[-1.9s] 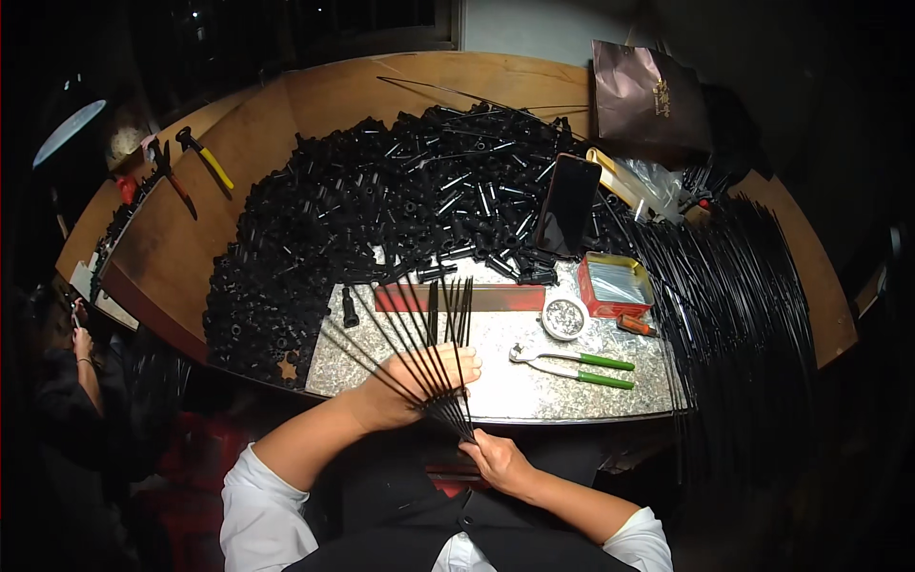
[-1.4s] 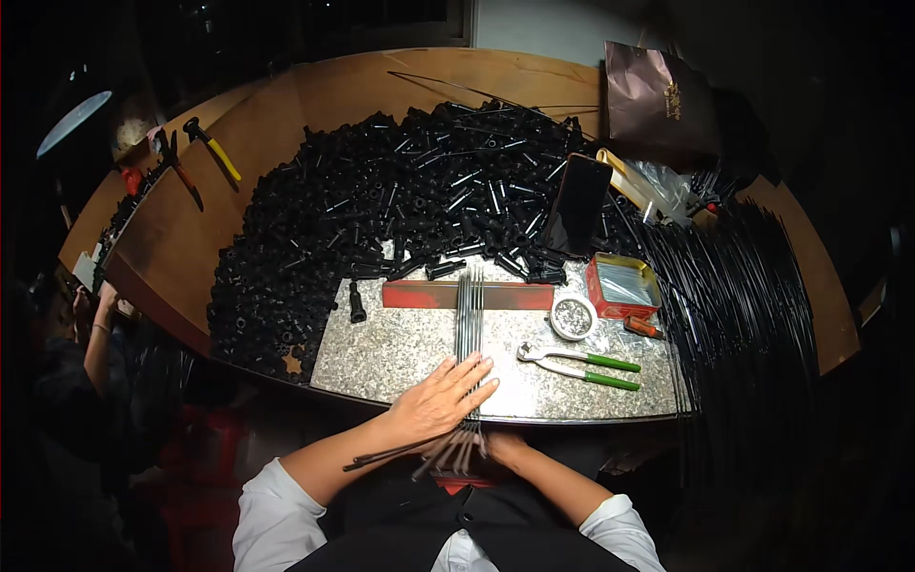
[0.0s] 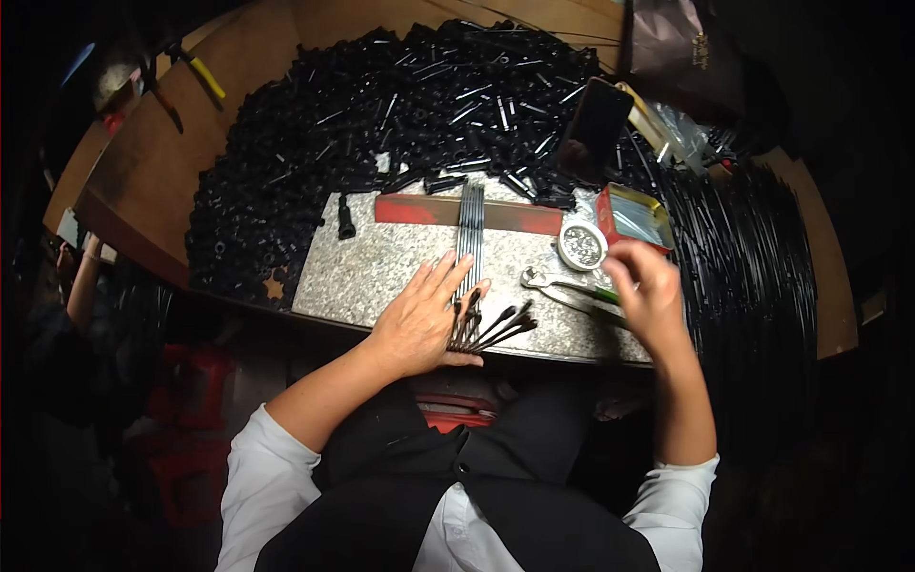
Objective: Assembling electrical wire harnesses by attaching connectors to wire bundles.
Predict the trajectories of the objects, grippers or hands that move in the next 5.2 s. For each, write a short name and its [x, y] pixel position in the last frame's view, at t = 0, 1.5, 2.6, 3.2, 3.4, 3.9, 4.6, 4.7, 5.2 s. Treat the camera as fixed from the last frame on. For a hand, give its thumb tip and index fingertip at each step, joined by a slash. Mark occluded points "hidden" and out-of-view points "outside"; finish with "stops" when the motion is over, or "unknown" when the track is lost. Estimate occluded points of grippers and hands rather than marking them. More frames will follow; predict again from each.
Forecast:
right hand: [605, 265]/[608, 258] [523, 207]/[520, 200] [516, 198]/[513, 193] [515, 200]/[516, 197] [512, 196]/[508, 193] [613, 189]/[611, 187] [656, 214]/[649, 205] [598, 202]/[584, 187] [526, 203]/[522, 194]

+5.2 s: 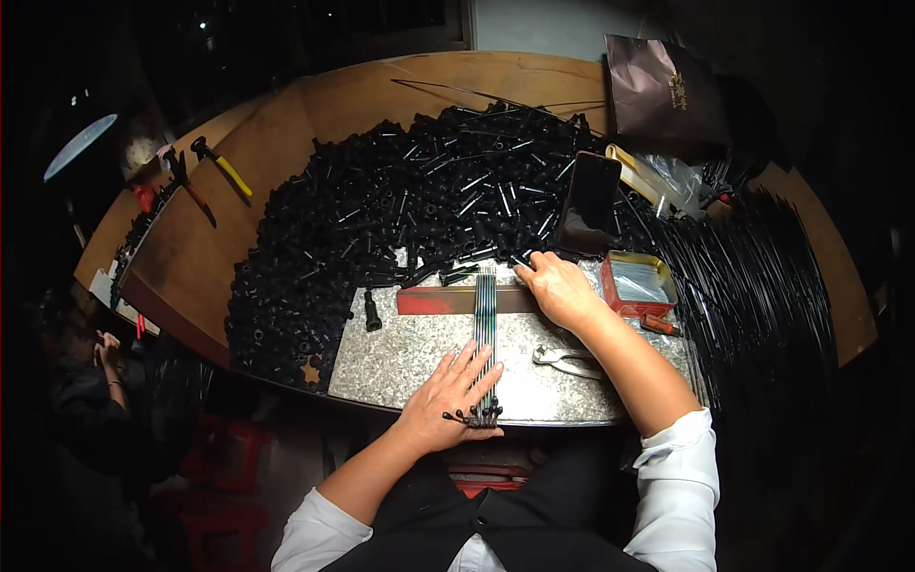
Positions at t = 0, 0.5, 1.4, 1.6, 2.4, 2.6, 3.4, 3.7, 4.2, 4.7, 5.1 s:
bundle of black umbrella ribs: [486, 355] [485, 354] [483, 354] [483, 354] [482, 356] [485, 356] [485, 355] [484, 354] [483, 354] [484, 353] [464, 369]
right hand: [533, 282]/[529, 273] [532, 281]/[528, 273] [533, 278]/[532, 276] [533, 277]/[532, 275] [533, 277]/[526, 272] [530, 277]/[526, 273] [525, 276]/[519, 269] [519, 276]/[503, 265] [612, 255]/[605, 251] [650, 283]/[654, 277] [633, 279]/[643, 279]

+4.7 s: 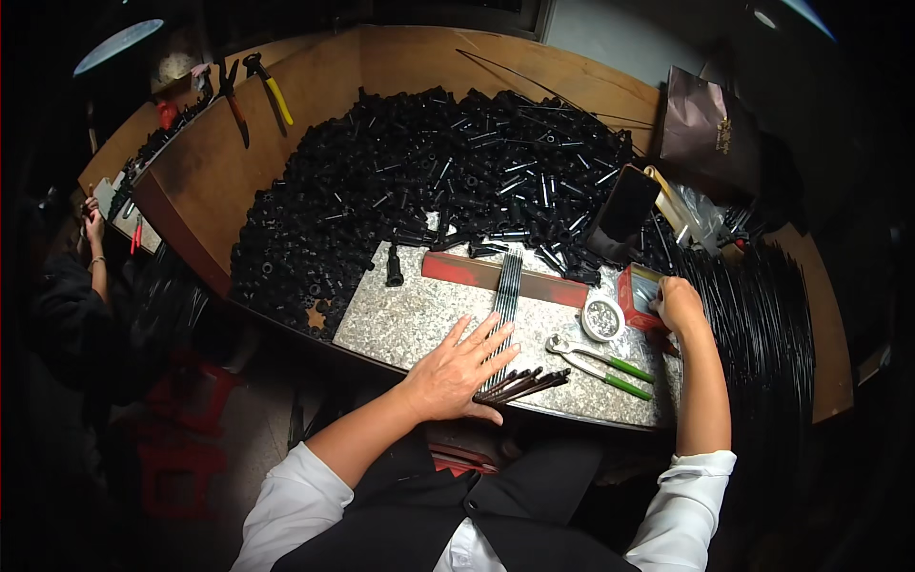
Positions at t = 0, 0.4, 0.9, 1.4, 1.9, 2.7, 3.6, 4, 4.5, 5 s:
bundle of black umbrella ribs: [500, 332] [509, 337] [515, 365] [515, 368] [516, 374] [508, 392] [508, 390] [531, 381] [523, 348] [485, 372]
short silver tie wire: hidden hidden hidden hidden hidden hidden hidden hidden [510, 438] [568, 430]
short silver tie wire: hidden hidden hidden hidden hidden hidden hidden hidden [511, 430] [557, 427]
short silver tie wire: hidden hidden [575, 366] [573, 367] [593, 366] [522, 393] [532, 371] [584, 273] hidden hidden
left hand: [501, 419]/[514, 346] [531, 431]/[566, 345] [550, 378]/[569, 359] [552, 383]/[567, 366] [553, 410]/[566, 375] [532, 424]/[537, 375] [517, 423]/[525, 354] [503, 414]/[531, 358] [551, 312]/[541, 309] [432, 334]/[444, 335]
right hand: [660, 303]/[664, 298] [659, 292]/[669, 294] [613, 385]/[596, 360] [618, 387]/[595, 362] [634, 391]/[617, 370] [546, 404]/[535, 372] [540, 386]/[546, 367] [649, 317]/[656, 290] unknown

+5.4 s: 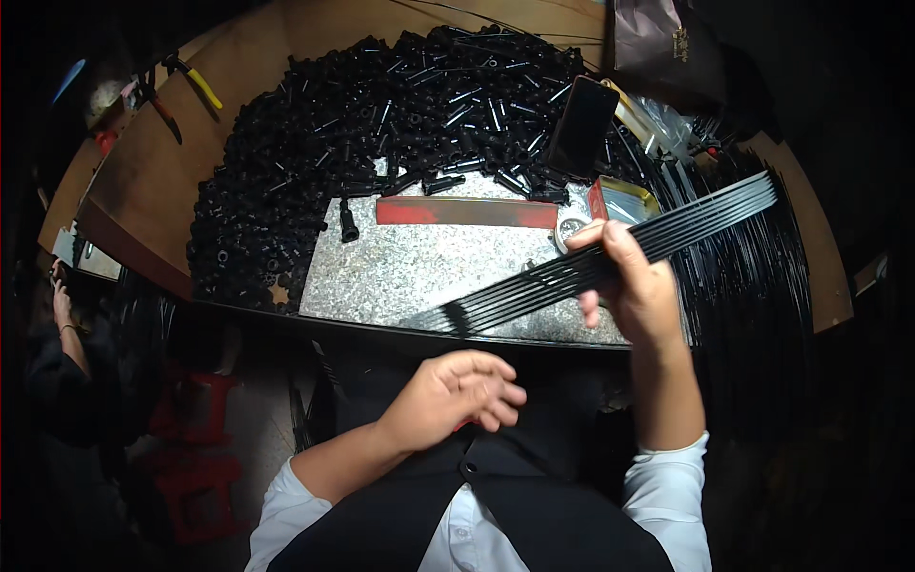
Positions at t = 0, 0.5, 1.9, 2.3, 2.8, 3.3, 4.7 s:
bundle of black umbrella ribs: [589, 266] [521, 299] [479, 351] [479, 351] [476, 361] stops
small black plastic notch cap: hidden hidden [326, 218] [365, 204] [443, 229] [439, 261] [466, 282]
left hand: [490, 370]/[508, 369] [521, 317]/[503, 215] [316, 230]/[323, 212] [362, 215]/[359, 197] [449, 233]/[452, 212] [435, 256]/[445, 230] [452, 299]/[467, 278]
right hand: [606, 226]/[567, 251] [469, 370]/[466, 354] [476, 310]/[473, 320] [480, 310]/[474, 324] [473, 320]/[471, 330] [475, 315]/[469, 328] [467, 321]/[461, 322]

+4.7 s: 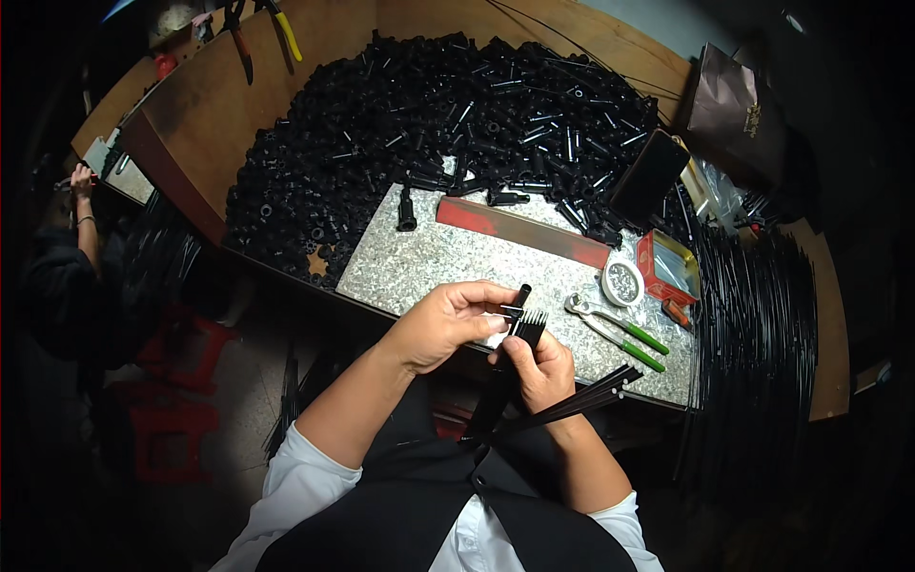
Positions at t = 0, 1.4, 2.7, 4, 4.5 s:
bundle of black umbrella ribs: [502, 379] [495, 389] [475, 373] [488, 378] [495, 376]
small black plastic notch cap: [518, 303] [503, 307] [472, 307] [522, 320] [524, 316]
black plastic runner sleeve: [506, 197] [506, 197] [506, 197] [508, 202] [559, 255]
short silver tie wire: [523, 319] [510, 322] [484, 321] hidden hidden
left hand: [501, 317]/[518, 299] [493, 319]/[510, 319] [459, 315]/[485, 314] [504, 327]/[538, 318] [506, 326]/[539, 318]
right hand: [507, 340]/[499, 339] [494, 351]/[490, 351] [471, 349]/[466, 359] [526, 206]/[528, 195] [567, 269]/[568, 250]

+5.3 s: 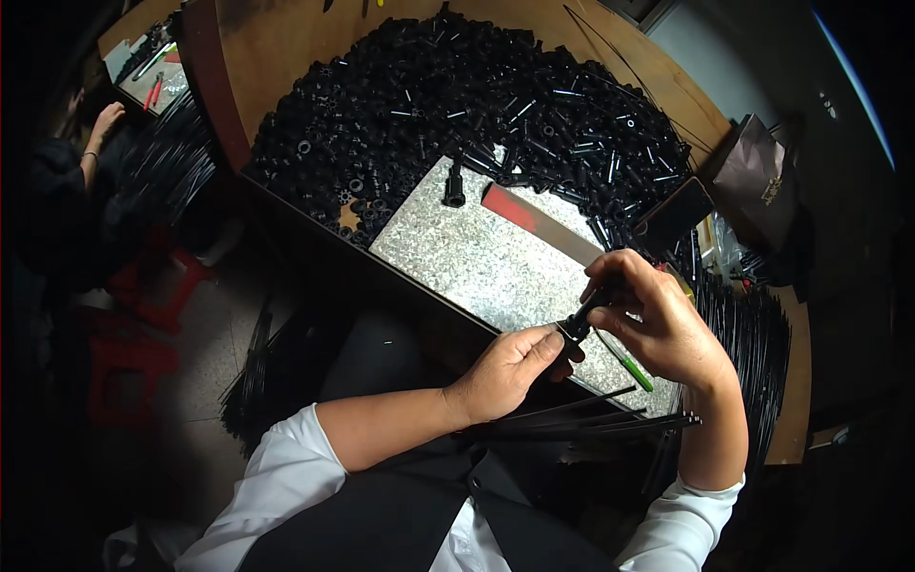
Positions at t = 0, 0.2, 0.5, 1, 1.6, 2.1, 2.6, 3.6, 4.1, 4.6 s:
bundle of black umbrella ribs: [532, 393] [531, 391] [531, 388] [520, 371] [522, 367] [515, 371] [506, 370] [494, 358] stops
black plastic runner sleeve: [590, 309] [585, 301] [575, 305] [569, 288] [568, 287] [560, 286] [543, 280] [515, 268] [510, 268] [493, 262]
left hand: [560, 337]/[580, 355] [560, 335]/[579, 353] [556, 328]/[578, 348] [537, 312]/[562, 325] [534, 310]/[559, 311] [529, 308]/[552, 318] [518, 307]/[540, 301] [503, 300]/[520, 290] [501, 305]/[526, 298] [489, 300]/[518, 297]
right hand: [594, 315]/[593, 274] [592, 315]/[588, 285] [582, 317]/[582, 290] [550, 343]/[557, 291] [545, 327]/[556, 308] [539, 329]/[548, 315] [517, 334]/[514, 343] [518, 329]/[500, 350] [506, 326]/[501, 352] [498, 323]/[495, 349]

